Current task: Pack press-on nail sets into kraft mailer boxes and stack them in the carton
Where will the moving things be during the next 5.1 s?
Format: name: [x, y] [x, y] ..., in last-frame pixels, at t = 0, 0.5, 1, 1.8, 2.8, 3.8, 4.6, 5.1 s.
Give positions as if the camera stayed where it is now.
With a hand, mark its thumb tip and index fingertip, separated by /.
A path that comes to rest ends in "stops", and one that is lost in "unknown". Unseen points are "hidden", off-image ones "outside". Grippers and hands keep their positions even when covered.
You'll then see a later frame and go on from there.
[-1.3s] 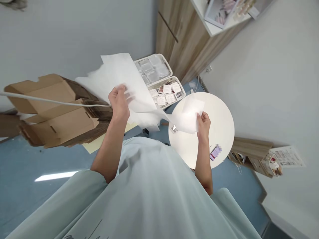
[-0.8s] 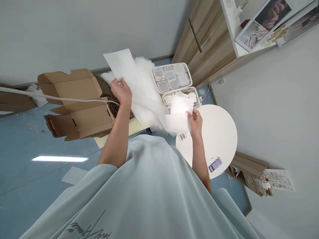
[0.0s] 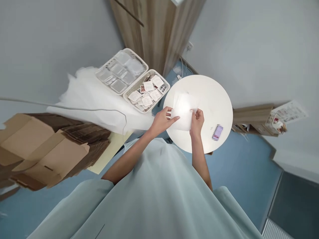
small white foam wrapping sheet: [182, 112] [208, 128] [208, 128] [168, 119] [140, 106] [207, 124] [199, 125] [192, 123]
left hand: [180, 117]/[175, 113] [209, 129]/[204, 129] [213, 121]/[206, 122] [155, 108]/[151, 109] unknown
right hand: [192, 110]/[193, 111] [213, 129]/[210, 132] [216, 135]/[213, 135] [180, 119]/[179, 119] [146, 99]/[150, 101] [215, 129]/[207, 129] [207, 127]/[205, 130] [200, 127]/[199, 129]

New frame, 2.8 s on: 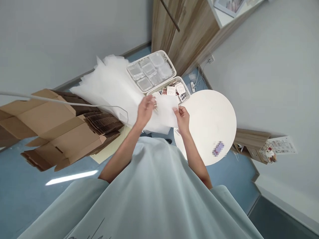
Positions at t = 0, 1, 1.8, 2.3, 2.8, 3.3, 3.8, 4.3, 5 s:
small white foam wrapping sheet: [165, 112] [216, 141] [206, 139] [199, 134] [195, 131] [195, 135] [194, 135] [199, 133] [194, 129]
press-on nail set in small clear case: [180, 131] [180, 131] hidden hidden [182, 132] [188, 140] stops
right hand: [174, 108]/[175, 109] [223, 148]/[214, 145] [213, 143]/[209, 144] [205, 140]/[203, 141] [203, 139]/[204, 140] [192, 149]/[194, 149] [192, 151]/[191, 151] [189, 143]/[188, 145] [187, 141]/[186, 142]

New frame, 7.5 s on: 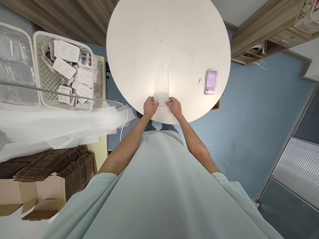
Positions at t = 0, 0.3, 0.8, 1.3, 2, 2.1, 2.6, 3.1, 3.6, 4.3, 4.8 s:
small white foam wrapping sheet: [161, 86] [161, 86] [162, 90] [162, 97] [161, 94] [162, 93] [162, 103] [162, 101] [161, 100] [149, 101] [144, 103]
left hand: [158, 103]/[155, 99] [157, 102]/[153, 95] [159, 106]/[162, 99] [158, 113]/[158, 105] [158, 102]/[154, 98] [160, 101]/[158, 93] [161, 118]/[162, 108] [160, 106]/[158, 106] [158, 103]/[152, 101] [144, 108]/[144, 103] [138, 111]/[139, 107]
right hand: [166, 102]/[168, 99] [167, 101]/[167, 97] [165, 108]/[162, 101] [165, 112]/[164, 107] [167, 100]/[168, 96] [167, 100]/[166, 94] [164, 116]/[162, 108] [166, 105]/[166, 103] [168, 101]/[165, 95] [150, 106]/[152, 106] [155, 109]/[154, 108]

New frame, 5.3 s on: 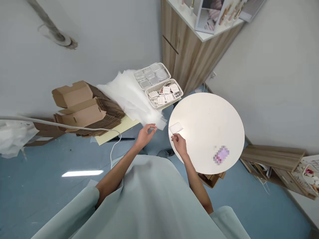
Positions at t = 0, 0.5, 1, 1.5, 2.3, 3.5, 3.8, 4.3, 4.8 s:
kraft mailer box: [82, 116] [82, 116] [83, 116] [81, 114] [47, 101] [199, 142] [197, 143] stops
left hand: [156, 128]/[156, 129] [106, 123]/[109, 119] [102, 121]/[105, 119] [98, 115]/[105, 117] [67, 113]/[79, 104] [188, 150]/[193, 154] [184, 147]/[184, 146] [179, 143]/[183, 144] [182, 142]/[185, 138]
right hand: [173, 136]/[172, 136] [137, 134]/[140, 132] [110, 131]/[113, 130] [103, 126]/[102, 121] [103, 112]/[105, 111] [203, 158]/[201, 159] [204, 158]/[205, 157] [199, 146]/[203, 142] [187, 154]/[201, 145]

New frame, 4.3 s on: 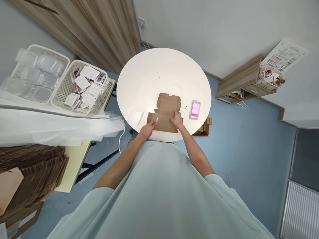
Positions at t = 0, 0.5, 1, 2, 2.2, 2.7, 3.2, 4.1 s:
left hand: [151, 129]/[156, 126] [153, 125]/[154, 120] [153, 123]/[156, 117] [157, 124]/[155, 123] [155, 124]/[154, 124] [154, 125]/[154, 125] stops
right hand: [172, 118]/[174, 111] [164, 132]/[173, 115] [166, 130]/[172, 115] [165, 132]/[171, 116] [165, 132]/[171, 115] [168, 129]/[173, 115] [180, 128]/[179, 129] [175, 126]/[174, 127]

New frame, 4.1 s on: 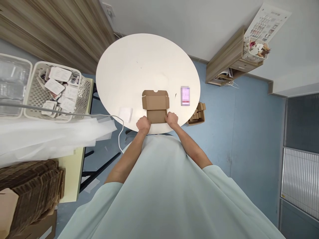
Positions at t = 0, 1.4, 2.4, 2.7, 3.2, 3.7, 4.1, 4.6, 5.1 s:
small white foam wrapping sheet: [126, 114] [125, 113] [158, 116] [159, 115] [158, 116] [158, 113] [158, 113] [158, 113] hidden
left hand: [147, 121]/[147, 121] [131, 118]/[124, 113] [155, 117]/[149, 112] [153, 116]/[151, 114] [152, 120]/[155, 117] [145, 106]/[139, 99] [147, 105]/[143, 98] [149, 105]/[142, 93] [151, 119]/[148, 108]
right hand: [168, 116]/[167, 118] [161, 117]/[162, 121] [161, 117]/[164, 118] [162, 116]/[164, 117] [162, 117]/[162, 117] [167, 102]/[169, 101] [165, 100]/[170, 95] [167, 100]/[170, 92] [168, 117]/[167, 107]

